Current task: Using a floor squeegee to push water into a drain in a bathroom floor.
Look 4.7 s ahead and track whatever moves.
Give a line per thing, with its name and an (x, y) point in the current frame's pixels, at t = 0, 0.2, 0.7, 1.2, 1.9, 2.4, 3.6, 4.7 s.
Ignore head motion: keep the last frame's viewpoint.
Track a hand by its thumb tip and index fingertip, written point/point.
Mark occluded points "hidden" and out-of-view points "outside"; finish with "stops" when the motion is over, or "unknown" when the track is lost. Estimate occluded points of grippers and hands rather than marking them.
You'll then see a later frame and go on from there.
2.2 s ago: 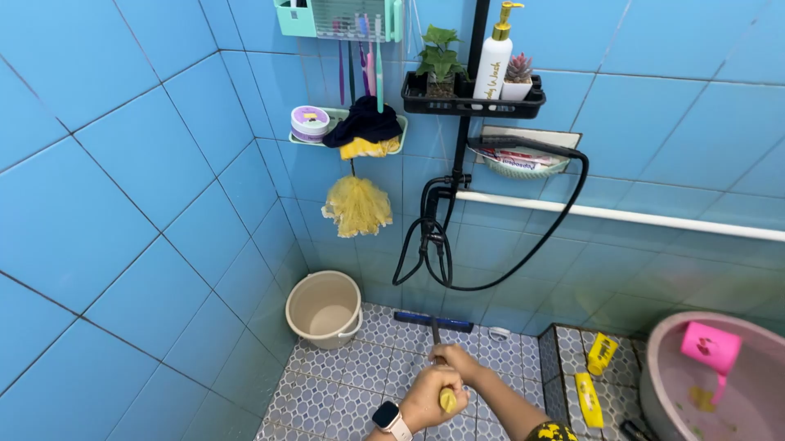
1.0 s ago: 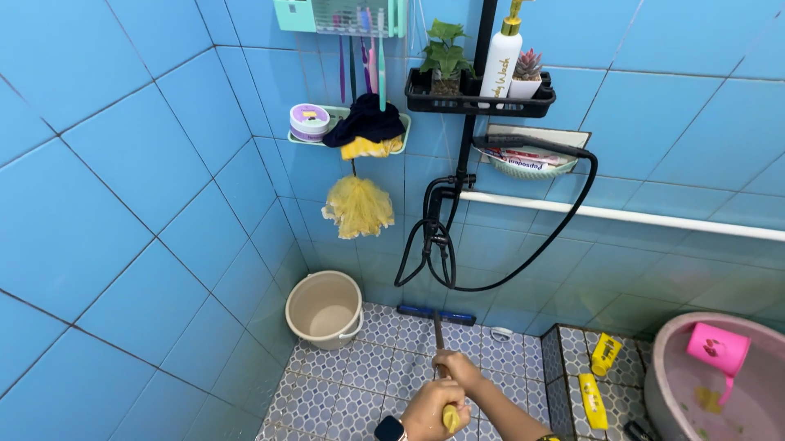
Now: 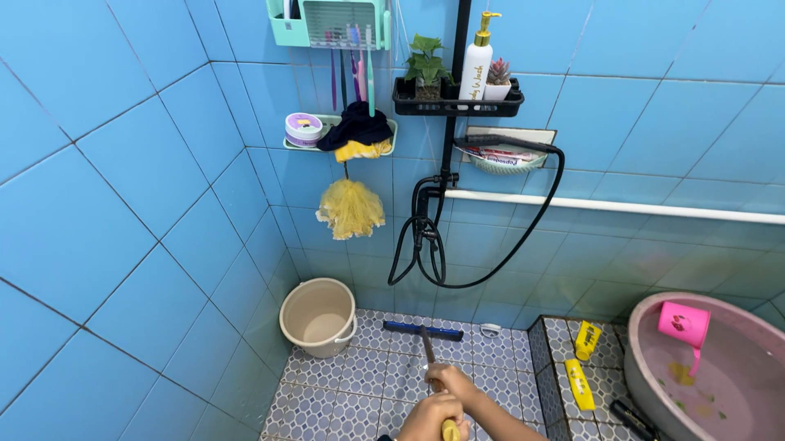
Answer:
blue floor squeegee with long brown handle: (427, 342) (430, 324) (430, 306) (428, 344) (426, 333) (432, 312) (421, 349) (420, 328)
left hand: (465, 425)/(449, 425) (468, 399)/(451, 399) (458, 374)/(446, 372) (466, 432)/(451, 429) (465, 404)/(448, 405) (466, 374)/(451, 376) (458, 427)/(443, 426) (457, 419)/(446, 417)
right hand: (435, 389)/(428, 382) (437, 369)/(431, 362) (434, 350)/(428, 346) (434, 390)/(428, 385) (431, 373)/(426, 367) (436, 352)/(429, 348) (429, 389)/(422, 383) (432, 382)/(423, 374)

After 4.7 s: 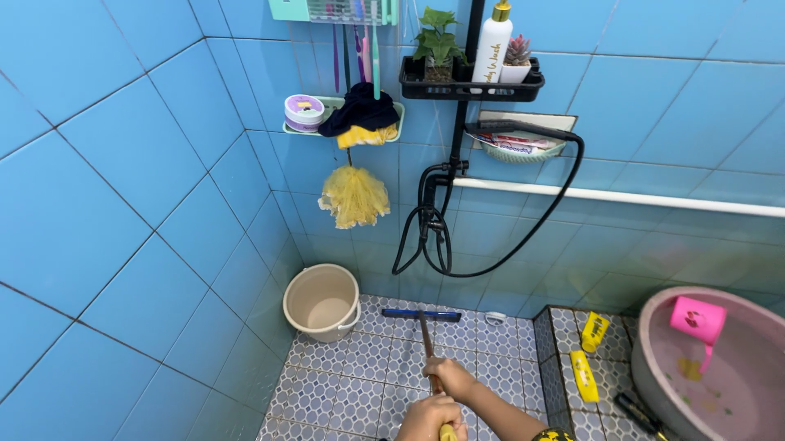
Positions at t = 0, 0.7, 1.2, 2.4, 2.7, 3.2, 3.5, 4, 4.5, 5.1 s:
blue floor squeegee with long brown handle: (424, 330) (431, 375) (449, 326) (445, 360) (462, 368) (504, 367) (501, 376) (496, 414) (513, 375) (504, 387)
left hand: (461, 426)/(450, 424) outside (494, 416)/(479, 415) outside outside outside outside outside outside outside
right hand: (436, 384)/(426, 375) (440, 428)/(435, 422) (454, 371)/(448, 368) (453, 411)/(445, 402) (470, 421)/(462, 412) (504, 422)/(494, 412) (499, 439)/(491, 426) outside (514, 437)/(504, 424) outside

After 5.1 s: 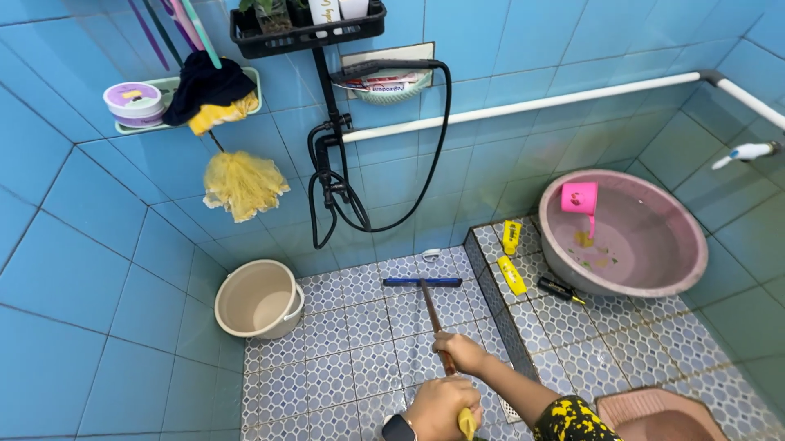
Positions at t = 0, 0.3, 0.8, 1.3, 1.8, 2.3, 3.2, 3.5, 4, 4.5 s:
blue floor squeegee with long brown handle: (429, 303) (429, 330) (440, 313) (452, 286) (447, 306) (439, 338) (428, 304) (430, 329) (437, 327) (447, 288)
left hand: (479, 412)/(465, 412) outside (501, 430)/(489, 424) (502, 384)/(487, 382) (499, 418)/(485, 414) outside (473, 400)/(463, 398) (480, 436)/(471, 430) (495, 432)/(483, 428) (504, 380)/(493, 376)
right hand: (445, 360)/(436, 351) (449, 388)/(439, 379) (458, 367)/(448, 359) (463, 339)/(453, 329) (459, 360)/(453, 353) (451, 383)/(445, 377) (439, 348)/(433, 347) (443, 377)/(438, 370) (453, 373)/(445, 367) (464, 335)/(454, 329)

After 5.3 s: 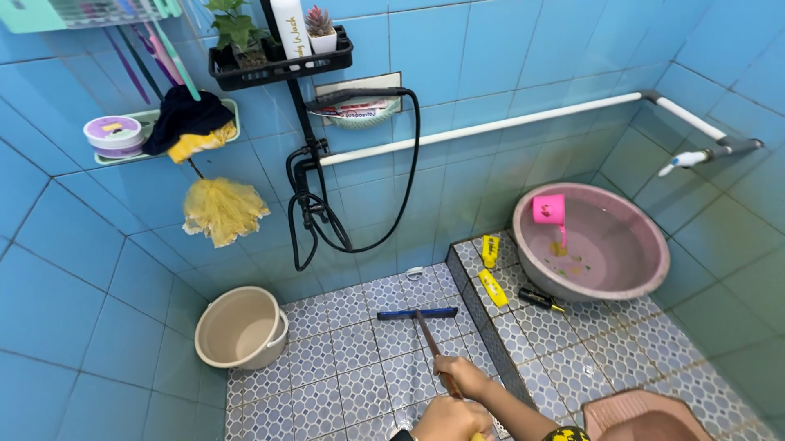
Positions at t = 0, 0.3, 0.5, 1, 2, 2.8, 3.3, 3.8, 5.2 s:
blue floor squeegee with long brown handle: (426, 331) (422, 347) (421, 332) (424, 292) (420, 348) (425, 293) (430, 329) (419, 362) (446, 356)
left hand: (485, 440)/(480, 435) outside outside/(476, 436) (480, 383)/(472, 379) outside unknown
right hand: (442, 377)/(437, 373) (441, 395)/(435, 388) (440, 381)/(431, 373) (444, 336)/(432, 330) (443, 391)/(437, 385) (444, 332)/(436, 328) (453, 382)/(444, 374) (442, 410)/(436, 402) (487, 390)/(474, 386)

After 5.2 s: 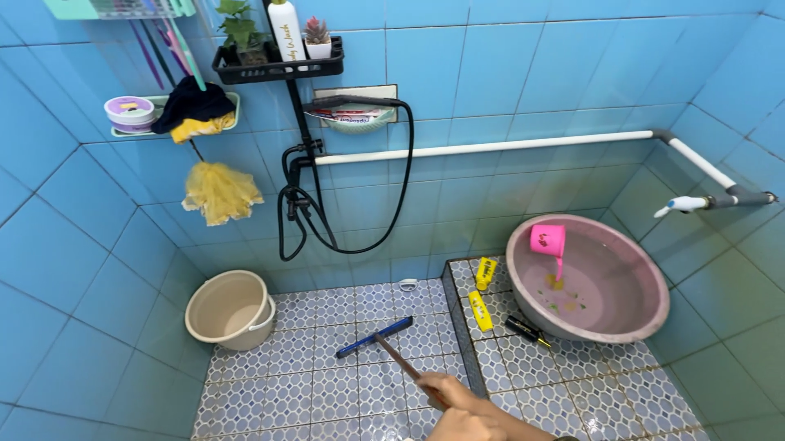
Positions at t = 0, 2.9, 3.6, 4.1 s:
blue floor squeegee with long brown handle: (392, 352) (306, 331) (298, 323) (314, 339)
left hand: (488, 437)/(488, 439) (361, 335)/(366, 329) (345, 327)/(341, 322) (370, 344)/(370, 339)
right hand: (430, 393)/(419, 387) (368, 332)/(370, 330) (342, 334)/(340, 333) (387, 354)/(379, 357)

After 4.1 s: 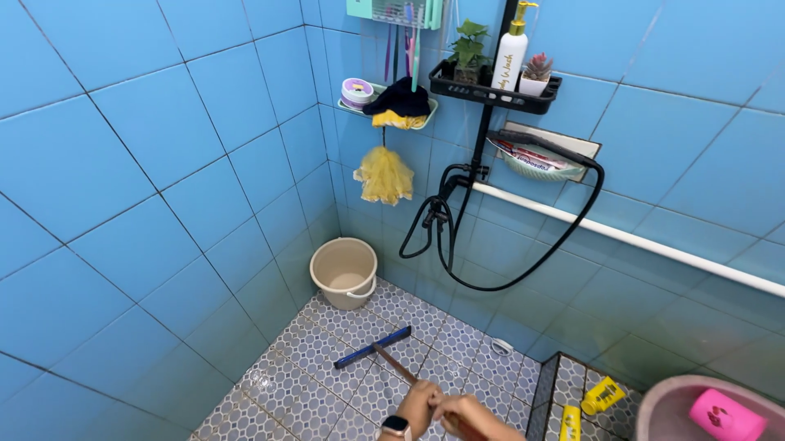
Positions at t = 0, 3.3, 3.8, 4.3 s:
blue floor squeegee with long brown handle: (389, 359) hidden hidden (274, 398)

